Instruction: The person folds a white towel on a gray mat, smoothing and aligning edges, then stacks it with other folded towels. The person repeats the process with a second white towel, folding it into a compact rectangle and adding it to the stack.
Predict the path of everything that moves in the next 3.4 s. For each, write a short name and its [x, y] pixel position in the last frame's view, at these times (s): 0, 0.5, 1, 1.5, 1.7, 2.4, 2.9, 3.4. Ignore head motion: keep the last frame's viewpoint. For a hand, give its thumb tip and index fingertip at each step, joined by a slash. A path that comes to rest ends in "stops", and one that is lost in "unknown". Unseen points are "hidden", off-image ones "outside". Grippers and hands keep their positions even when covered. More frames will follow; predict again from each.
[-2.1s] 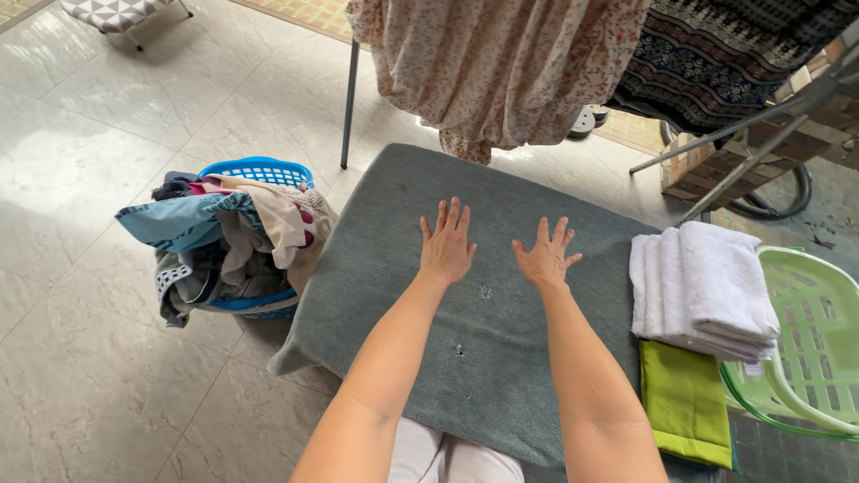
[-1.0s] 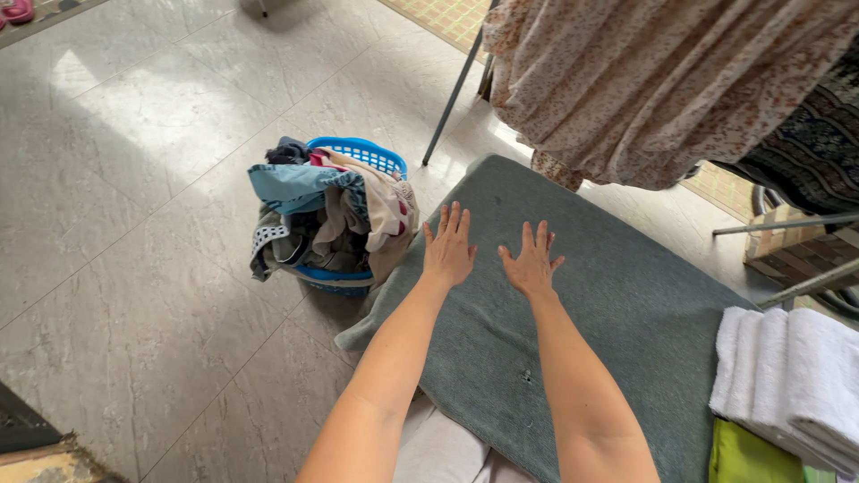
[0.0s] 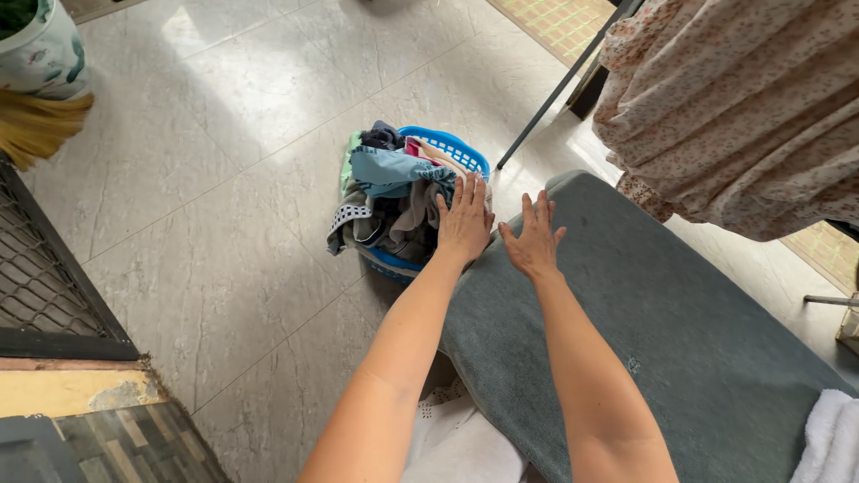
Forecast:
white towel: hidden hidden hidden hidden hidden [405, 173] [397, 144] [468, 103]
left hand: [492, 216]/[479, 178] [451, 210]/[437, 175] [429, 220]/[423, 198] [422, 229]/[404, 201] [421, 225]/[417, 215] [395, 143]/[400, 148] [444, 95]/[448, 103] [472, 146]/[435, 93]
right hand: [499, 226]/[526, 196] [454, 222]/[468, 187] [432, 223]/[433, 200] [437, 224]/[441, 194] [438, 224]/[442, 195] [433, 189]/[436, 167] [421, 159]/[437, 136] [500, 87]/[506, 94]

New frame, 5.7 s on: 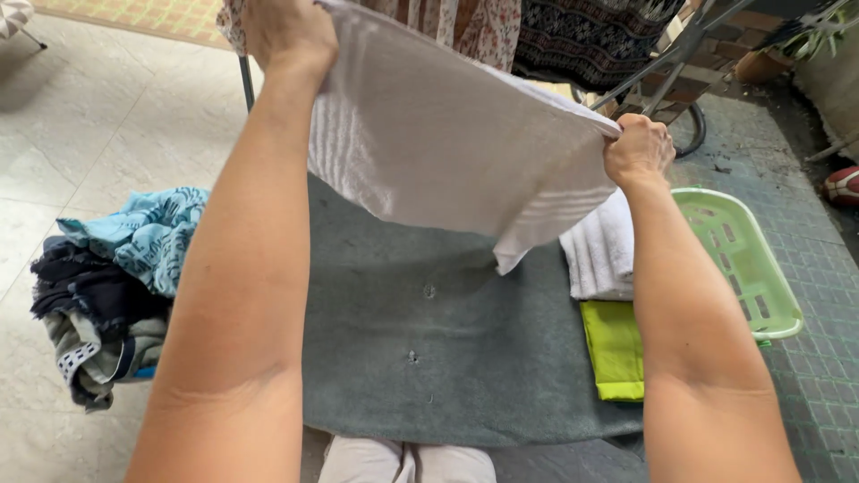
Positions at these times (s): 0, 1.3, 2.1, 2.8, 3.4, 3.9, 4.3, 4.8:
white towel: [450, 148] [405, 247] [401, 272] [402, 269] [393, 268] stops
right hand: [613, 133]/[614, 131] [547, 321]/[541, 317] [539, 369]/[530, 355] [510, 344]/[515, 336] [404, 293]/[421, 269] [395, 244]/[410, 224] [394, 218]/[412, 200] [420, 219]/[438, 203]

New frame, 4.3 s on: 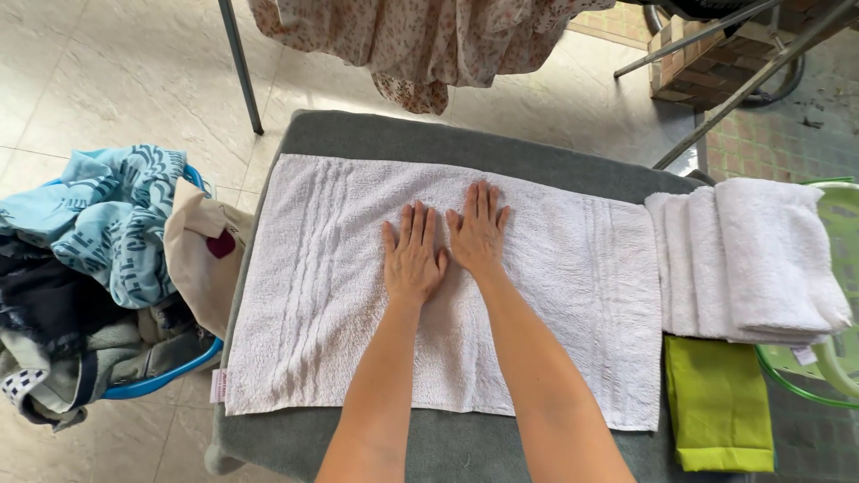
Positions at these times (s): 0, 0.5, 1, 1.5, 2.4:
white towel: [450, 286] [445, 289] [439, 291] [433, 291] [457, 307]
left hand: [442, 250]/[428, 207] [441, 247]/[426, 206] [439, 247]/[424, 206] [437, 249]/[423, 207] [439, 344]/[422, 295]
right hand: [450, 211]/[475, 183] [485, 213]/[511, 188] [566, 222]/[595, 203] [571, 257]/[599, 237] [559, 343]/[595, 314]

